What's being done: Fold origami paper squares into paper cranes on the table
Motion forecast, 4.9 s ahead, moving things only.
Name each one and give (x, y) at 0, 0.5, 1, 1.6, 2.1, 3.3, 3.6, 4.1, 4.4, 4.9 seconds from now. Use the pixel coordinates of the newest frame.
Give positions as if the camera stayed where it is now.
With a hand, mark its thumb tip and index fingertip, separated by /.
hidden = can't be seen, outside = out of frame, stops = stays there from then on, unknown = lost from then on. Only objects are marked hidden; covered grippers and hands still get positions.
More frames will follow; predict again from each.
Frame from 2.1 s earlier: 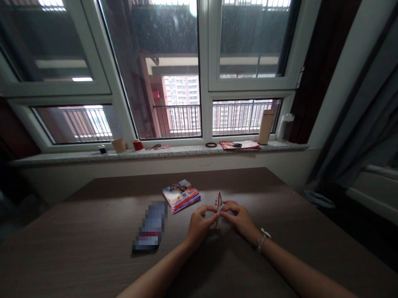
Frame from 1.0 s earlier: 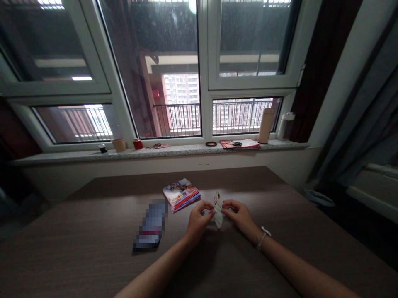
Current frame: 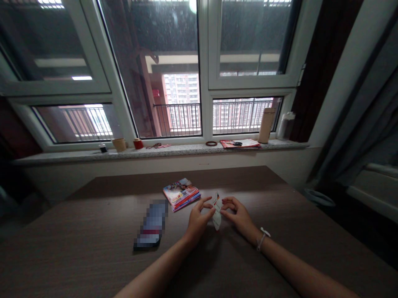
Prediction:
folded patterned origami paper: (218, 212) (218, 211) (218, 211) (218, 212) (217, 214) (220, 217) (219, 216) (218, 218) stops
left hand: (215, 209)/(211, 198) (216, 208)/(212, 204) (215, 210)/(215, 210) (215, 211)/(211, 211) (214, 212)/(212, 205) (217, 211)/(216, 206) stops
right hand: (220, 211)/(223, 201) (221, 210)/(222, 204) (220, 210)/(221, 210) (219, 211)/(218, 204) (220, 211)/(220, 212) (219, 211)/(222, 217) (219, 211)/(219, 213) (217, 213)/(218, 215) (218, 214)/(219, 217) (217, 215)/(220, 218)

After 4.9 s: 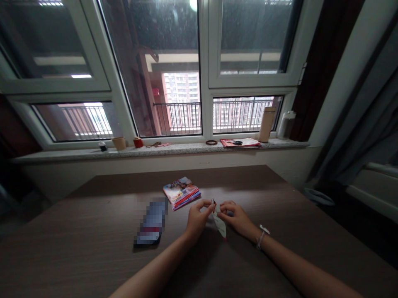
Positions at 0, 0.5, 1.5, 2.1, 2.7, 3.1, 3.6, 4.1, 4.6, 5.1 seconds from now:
left hand: (215, 205)/(215, 207) (213, 204)/(212, 204) (216, 208)/(215, 210) (213, 204)/(212, 205) (215, 210)/(213, 196) (215, 213)/(216, 213) (219, 217)/(216, 214) (224, 228)/(216, 213) (219, 228)/(215, 213) (216, 216)/(215, 212)
right hand: (217, 214)/(220, 217) (217, 215)/(217, 216) (217, 215)/(218, 216) (216, 215)/(217, 215) (220, 211)/(221, 211) (220, 213)/(219, 211) (220, 216)/(219, 211) (223, 227)/(220, 212) (225, 226)/(221, 213) (221, 216)/(222, 214)

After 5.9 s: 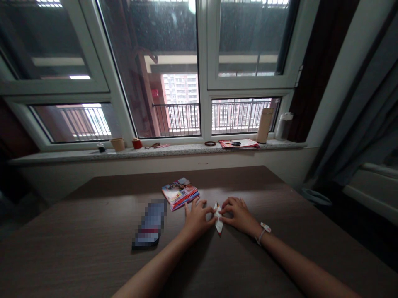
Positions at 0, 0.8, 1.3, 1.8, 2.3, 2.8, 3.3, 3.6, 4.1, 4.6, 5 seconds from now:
left hand: (216, 219)/(214, 213) (218, 232)/(216, 211) (216, 228)/(216, 214) (216, 226)/(215, 214) (215, 224)/(215, 219) (214, 216)/(216, 219) stops
right hand: (220, 219)/(221, 216) (222, 237)/(221, 213) (224, 224)/(220, 214) (222, 219)/(220, 220) (221, 216)/(220, 218) (221, 219)/(220, 219) (219, 214)/(220, 217) stops

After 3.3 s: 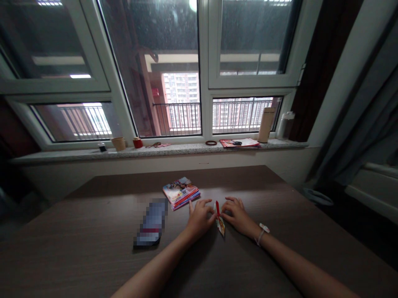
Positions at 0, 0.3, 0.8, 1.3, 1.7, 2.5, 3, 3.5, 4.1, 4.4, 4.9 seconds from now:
left hand: (215, 215)/(215, 216) (215, 214)/(215, 216) (216, 215)/(214, 217) (214, 215)/(214, 216) (215, 215)/(215, 217) (216, 214)/(214, 215) (215, 213)/(213, 208) (215, 214)/(214, 215) (216, 214)/(216, 209) stops

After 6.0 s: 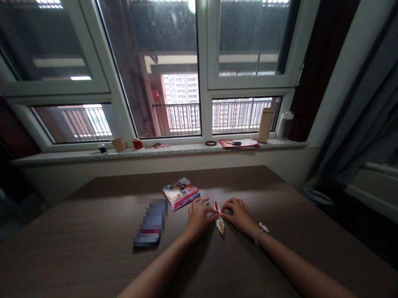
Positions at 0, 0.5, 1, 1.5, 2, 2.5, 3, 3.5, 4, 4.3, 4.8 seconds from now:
folded patterned origami paper: (220, 219) (220, 219) (220, 219) (220, 219) (220, 218) (221, 219) (217, 215) (217, 207) (218, 213) (218, 218) (218, 219)
left hand: (217, 215)/(217, 213) (217, 216)/(220, 210) (219, 215)/(218, 206) (219, 216)/(216, 203) (218, 215)/(214, 198) (213, 216)/(213, 210) (210, 212)/(210, 213) (210, 210)/(211, 203) (211, 211)/(211, 211) (213, 214)/(212, 208) (213, 217)/(212, 206)

